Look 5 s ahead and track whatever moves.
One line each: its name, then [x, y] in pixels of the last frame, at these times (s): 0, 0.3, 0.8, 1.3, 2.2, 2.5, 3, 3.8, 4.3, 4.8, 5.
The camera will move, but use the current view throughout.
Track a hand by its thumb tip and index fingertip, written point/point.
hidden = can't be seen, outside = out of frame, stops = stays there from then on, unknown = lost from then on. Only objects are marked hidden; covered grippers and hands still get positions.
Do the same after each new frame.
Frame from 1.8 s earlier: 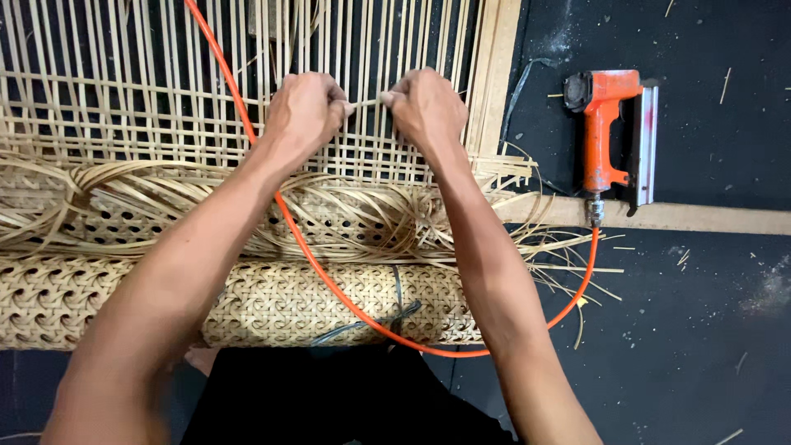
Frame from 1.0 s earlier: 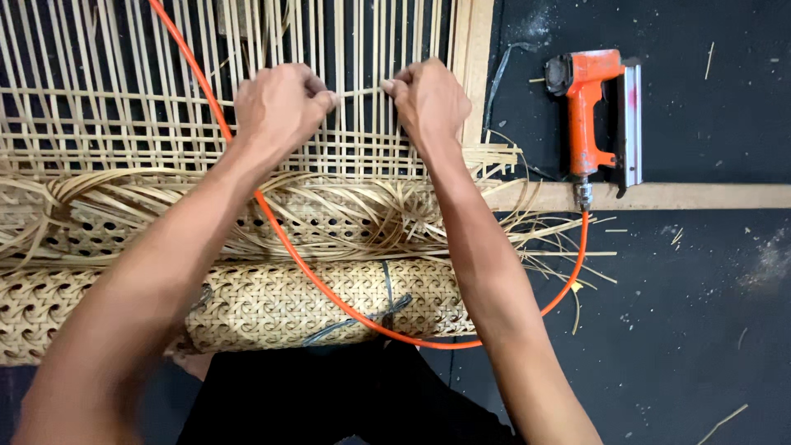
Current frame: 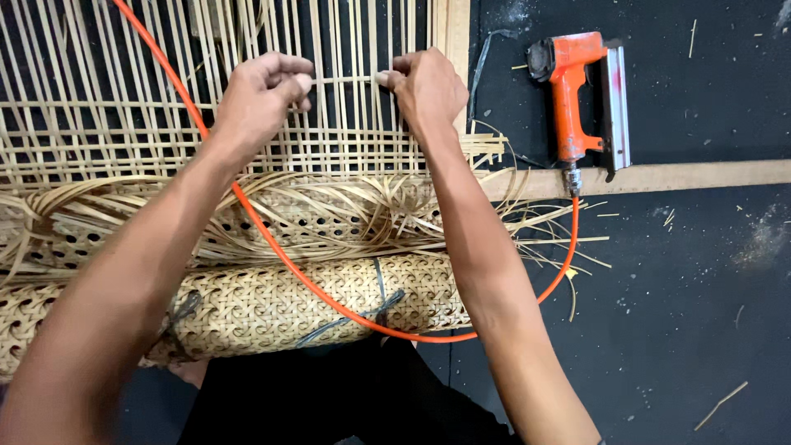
long thin rattan strand: [340, 80] [340, 79] [333, 82] [351, 85] [347, 86] [346, 87] [359, 85] [360, 115] [368, 121] [350, 120] [356, 119]
short flat rattan spacer: [484, 145] [484, 145] [484, 145] [484, 145] [484, 145] [484, 145] hidden hidden hidden hidden [465, 146]
left hand: [298, 86]/[311, 71] [287, 94]/[306, 96] [291, 96]/[298, 99] [312, 92]/[313, 97] [294, 96]/[305, 99] [291, 94]/[306, 97] [305, 95]/[317, 100] [324, 126]/[324, 115] [338, 120]/[336, 119] [432, 139]/[440, 125] [436, 149]/[445, 140]
right hand: [378, 73]/[392, 73] [388, 70]/[392, 70] [375, 62]/[396, 74] [416, 80]/[418, 89] [414, 77]/[429, 72] [420, 72]/[430, 77] [437, 67]/[442, 94] [443, 124]/[456, 127] [464, 120]/[478, 131] [466, 127]/[475, 133] [487, 148]/[493, 127]

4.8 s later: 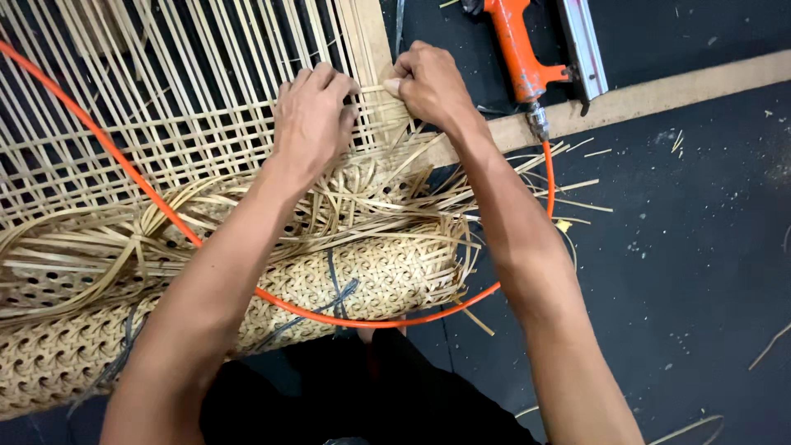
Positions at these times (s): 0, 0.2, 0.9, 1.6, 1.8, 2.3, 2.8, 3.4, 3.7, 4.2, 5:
short flat rattan spacer: hidden [393, 108] [422, 78] [390, 93] [392, 92] [397, 87] [397, 90] [382, 95] [386, 95] [390, 93] [397, 91]
left hand: [350, 108]/[354, 90] [355, 118]/[361, 107] [362, 123]/[363, 100] [360, 124]/[357, 99] [367, 124]/[366, 106] [366, 132]/[364, 102] [365, 101]/[361, 83] [370, 107]/[359, 85] [372, 103]/[360, 90] [351, 68]/[360, 85] [356, 77]/[357, 87]
right hand: [394, 86]/[404, 90] [411, 106]/[418, 79] [440, 78]/[445, 69] [417, 73]/[400, 76] [414, 78]/[399, 76] [405, 53]/[408, 48] [421, 80]/[417, 84] [410, 77]/[406, 90] [411, 74]/[414, 84] [417, 73]/[417, 82] [413, 85]/[410, 75]

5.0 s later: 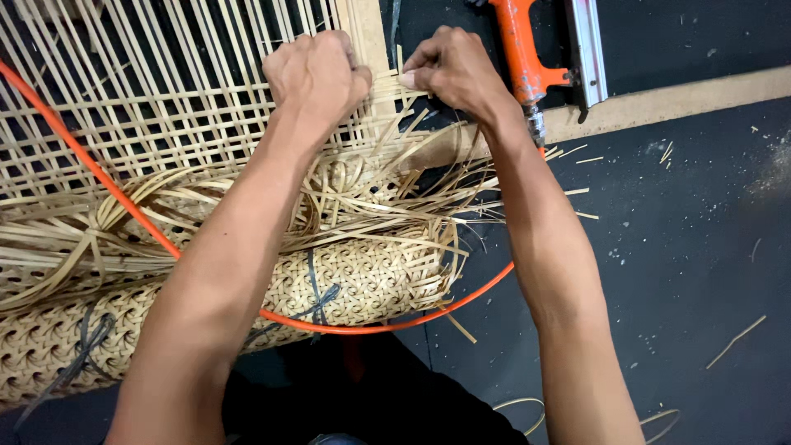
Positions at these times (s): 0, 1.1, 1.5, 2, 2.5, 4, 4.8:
orange pneumatic staple gun: [529, 41] [529, 41] [529, 41] [529, 41] [529, 41] [492, 104] [435, 106]
orange air hose: [266, 314] [266, 314] [266, 314] [266, 314] [266, 314] [249, 391] [243, 405]
left hand: [346, 71]/[347, 82] [367, 72]/[339, 75] [361, 74]/[339, 73] [369, 83]/[346, 77] [366, 76]/[343, 69] [360, 74]/[339, 74] [371, 66]/[342, 63]
right hand: [407, 83]/[405, 71] [393, 75]/[412, 85] [393, 77]/[418, 80] [396, 71]/[414, 82] [397, 77]/[420, 87] [489, 101]/[488, 149] [421, 123]/[430, 143]

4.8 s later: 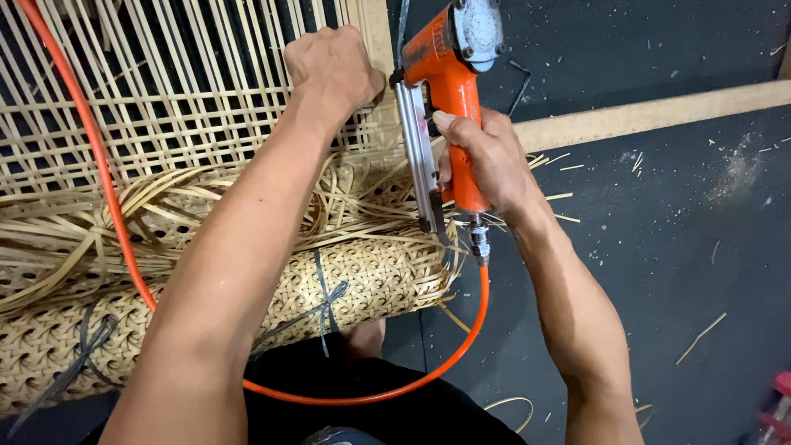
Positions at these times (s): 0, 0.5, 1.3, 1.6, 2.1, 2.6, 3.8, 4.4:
orange pneumatic staple gun: [451, 105] [454, 102] [466, 95] [479, 92] [512, 11] [505, 25] stops
orange air hose: [266, 392] [266, 377] [289, 312] [296, 315] [301, 309] [165, 196] stops
long thin rattan strand: [241, 91] [243, 90] [242, 94] [232, 88] [99, 89] stops
short flat rattan spacer: [412, 93] [412, 93] [412, 93] [412, 93] [412, 93] [436, 80] outside outside
left hand: [378, 70]/[350, 66] [381, 72]/[349, 60] [382, 77]/[351, 68] [379, 73]/[352, 83] [335, 251]/[330, 226] [19, 381]/[1, 346] outside outside
right hand: [440, 119]/[444, 139] [439, 115]/[448, 141] [456, 122]/[471, 138] [472, 116]/[458, 100] [476, 48]/[497, 10] [490, 63]/[491, 64] outside outside

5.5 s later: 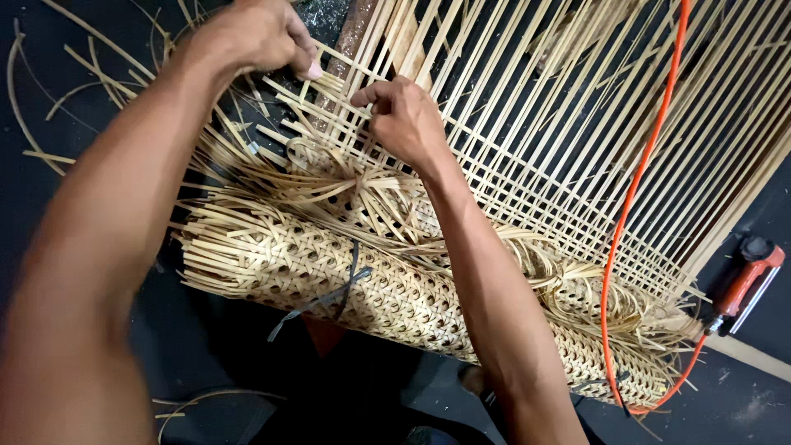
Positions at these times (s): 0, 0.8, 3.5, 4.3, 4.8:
long thin rattan strand: [519, 162] [517, 158] [574, 193] [595, 208] [600, 204]
left hand: [318, 76]/[316, 62] [320, 73]/[319, 67] [489, 194]/[473, 201] [655, 273]/[665, 268] [659, 249]/[658, 255]
right hand: [385, 118]/[354, 107] [387, 124]/[355, 103] [697, 309]/[674, 282] [705, 283]/[675, 272] [685, 270]/[666, 268]

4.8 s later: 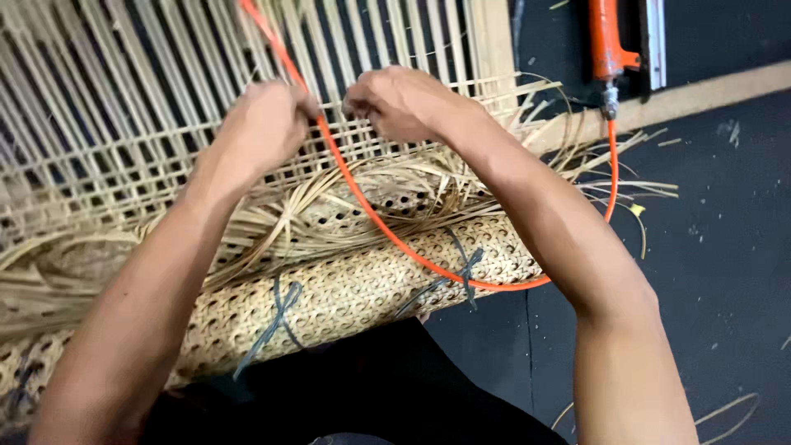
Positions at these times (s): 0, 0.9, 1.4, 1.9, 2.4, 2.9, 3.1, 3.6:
long thin rattan strand: [185, 129] [239, 125] [222, 128] [122, 147] [112, 151] [115, 150] [116, 148] [109, 154]
left hand: [292, 121]/[319, 122] [187, 143]/[227, 139] [212, 184]/[222, 163] [29, 211]/[62, 195] [72, 202]/[105, 191] outside outside outside
right hand: [378, 109]/[362, 122] [267, 128]/[252, 136] [253, 159]/[250, 163] [158, 181]/[141, 180] [137, 187]/[133, 195] [14, 199]/outside [30, 200]/[14, 202] outside/[5, 207]

